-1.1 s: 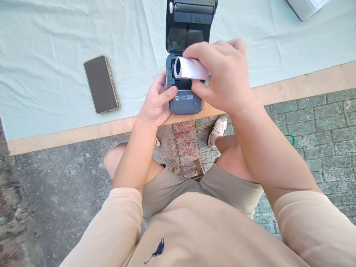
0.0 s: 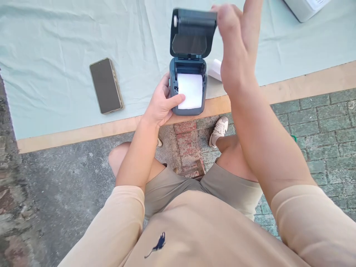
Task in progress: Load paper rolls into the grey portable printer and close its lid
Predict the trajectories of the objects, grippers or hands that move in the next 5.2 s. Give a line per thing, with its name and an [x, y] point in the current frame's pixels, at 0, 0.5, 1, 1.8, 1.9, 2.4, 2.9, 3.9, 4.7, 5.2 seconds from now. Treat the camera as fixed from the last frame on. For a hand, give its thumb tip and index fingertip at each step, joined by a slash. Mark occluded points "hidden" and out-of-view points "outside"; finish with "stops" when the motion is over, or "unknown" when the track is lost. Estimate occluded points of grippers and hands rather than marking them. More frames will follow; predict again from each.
grey portable printer: [189, 78] [187, 86] [188, 85] [188, 74] [189, 76] [188, 76] [189, 74] [189, 74] [189, 77] [189, 80]
paper roll with wide black core: [190, 88] [190, 102] [188, 105] [189, 84] [190, 81] [194, 70] [265, 30] hidden [255, 56] [255, 56]
paper roll with narrow core: [215, 70] [215, 70] [215, 70] [215, 70] [215, 70] [215, 70] [215, 70] [225, 55] [190, 72] [189, 67]
left hand: [188, 95]/[180, 75] [185, 95]/[182, 74] [172, 76]/[176, 73] [180, 86]/[178, 73] [180, 86]/[178, 72] [179, 85]/[179, 73] [179, 84]/[181, 72] stops

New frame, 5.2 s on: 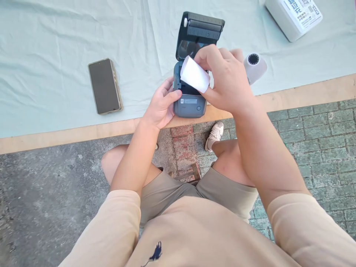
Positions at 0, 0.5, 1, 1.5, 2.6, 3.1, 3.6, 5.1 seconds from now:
grey portable printer: [191, 85] [190, 83] [191, 87] [191, 88] [192, 83] [193, 91] [191, 89] [183, 74]
paper roll with narrow core: [195, 74] [202, 69] [198, 74] [194, 79] [193, 92] [192, 104] [190, 103] [185, 81]
left hand: [183, 89]/[182, 77] [184, 89]/[183, 79] [184, 91]/[182, 77] [185, 91]/[185, 79] [189, 97]/[184, 79] [191, 104]/[184, 81] [174, 79]/[184, 79] [173, 77]/[174, 62]
right hand: [200, 83]/[188, 71] [196, 82]/[192, 64] [204, 69]/[190, 66] [211, 83]/[196, 78] [207, 81]/[206, 80] [207, 61]/[204, 47] [185, 86]/[190, 57] outside/[224, 34]

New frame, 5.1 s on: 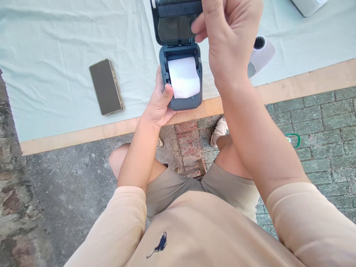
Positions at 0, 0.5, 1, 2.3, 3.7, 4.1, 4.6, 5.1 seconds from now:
grey portable printer: [181, 68] [183, 72] [179, 67] [180, 66] [181, 75] [181, 74] [175, 66] [183, 77]
paper roll with wide black core: [261, 53] [261, 53] [261, 53] [261, 53] [179, 60] [184, 72] [171, 72] [187, 96]
paper roll with narrow core: [184, 76] [185, 79] [222, 37] [205, 62] stops
left hand: [169, 72]/[171, 55] [164, 68]/[169, 52] [156, 61]/[182, 63] [162, 64]/[172, 59] [166, 71]/[168, 58] [167, 71]/[171, 57] [172, 79]/[167, 61] [180, 90]/[167, 61]
right hand: outside/[221, 18] [198, 76]/[179, 68] [222, 43]/[210, 19] [247, 55]/[270, 28] [186, 67]/[177, 61] [192, 69]/[178, 73] [173, 75]/[181, 81] [208, 11]/[201, 3]

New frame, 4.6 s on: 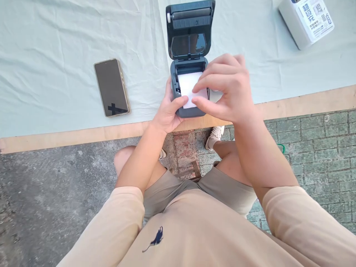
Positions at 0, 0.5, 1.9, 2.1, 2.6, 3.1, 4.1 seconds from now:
grey portable printer: [190, 78] [196, 89] [190, 86] [195, 84] [198, 86] [192, 80] [193, 78]
paper roll with wide black core: [190, 87] [198, 107] [189, 103] [195, 91] [200, 95] [276, 49] hidden
left hand: [188, 91]/[180, 71] [195, 103]/[180, 71] [168, 73]/[194, 75] [177, 82]/[197, 86] [181, 86]/[198, 87] [173, 76]/[197, 84] [178, 78]/[198, 85]
right hand: [192, 90]/[196, 94] [239, 48]/[233, 39] [207, 91]/[205, 66] [222, 46]/[233, 71] [205, 91]/[194, 85] [290, 41]/[284, 34] [221, 85]/[222, 72]

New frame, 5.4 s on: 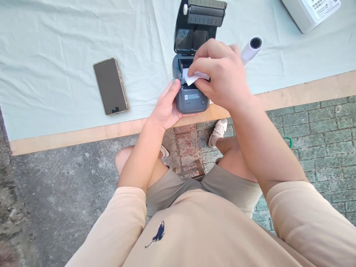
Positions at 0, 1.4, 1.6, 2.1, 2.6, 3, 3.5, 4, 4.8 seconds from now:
grey portable printer: [191, 78] [192, 83] [193, 81] [190, 74] [195, 76] [196, 77] [188, 70] stops
paper roll with wide black core: [251, 50] [251, 50] [251, 50] [251, 50] [251, 50] [251, 50] [251, 50] [251, 50] [277, 33]
paper roll with narrow core: [193, 76] [196, 99] [196, 97] [190, 85] [197, 83] [202, 77] [225, 65] [218, 75] [218, 75]
left hand: [175, 75]/[191, 80] [174, 77]/[192, 80] [174, 76]/[193, 79] [174, 74]/[193, 76] [184, 85]/[192, 78] [184, 83]/[193, 80] [173, 73]/[192, 77] [173, 72]/[192, 77] [176, 73]/[194, 75]
right hand: [202, 76]/[190, 81] [194, 88]/[198, 47] [197, 82]/[195, 47] [204, 64]/[220, 56] [206, 77]/[202, 76] [211, 84]/[201, 66] [213, 76]/[219, 63] [258, 58]/[273, 37] [272, 36]/[272, 7]

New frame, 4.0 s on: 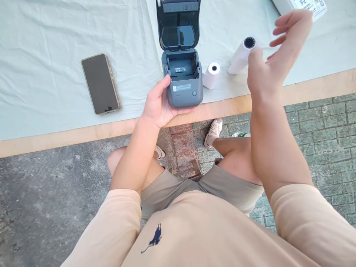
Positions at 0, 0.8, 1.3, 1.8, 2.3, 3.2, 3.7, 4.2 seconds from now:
grey portable printer: [182, 68] [182, 69] [188, 76] [186, 72] [186, 73] [188, 71] [190, 83] [189, 85]
paper roll with wide black core: [243, 54] [269, 33] [193, 69] [186, 77] [188, 68] [189, 83] [191, 100] [192, 101]
left hand: [167, 71]/[187, 76] [170, 71]/[188, 75] [180, 83]/[184, 78] [177, 79]/[184, 78] [184, 88]/[183, 79] [185, 86]/[186, 78] [188, 89]/[187, 79] [169, 76]/[189, 78]
right hand: [252, 59]/[266, 38] [265, 36]/[264, 8] [200, 79]/[192, 72] [195, 71]/[188, 79] [200, 68]/[202, 63] [212, 52]/[213, 42] [197, 80]/[192, 49] [196, 89]/[188, 62]

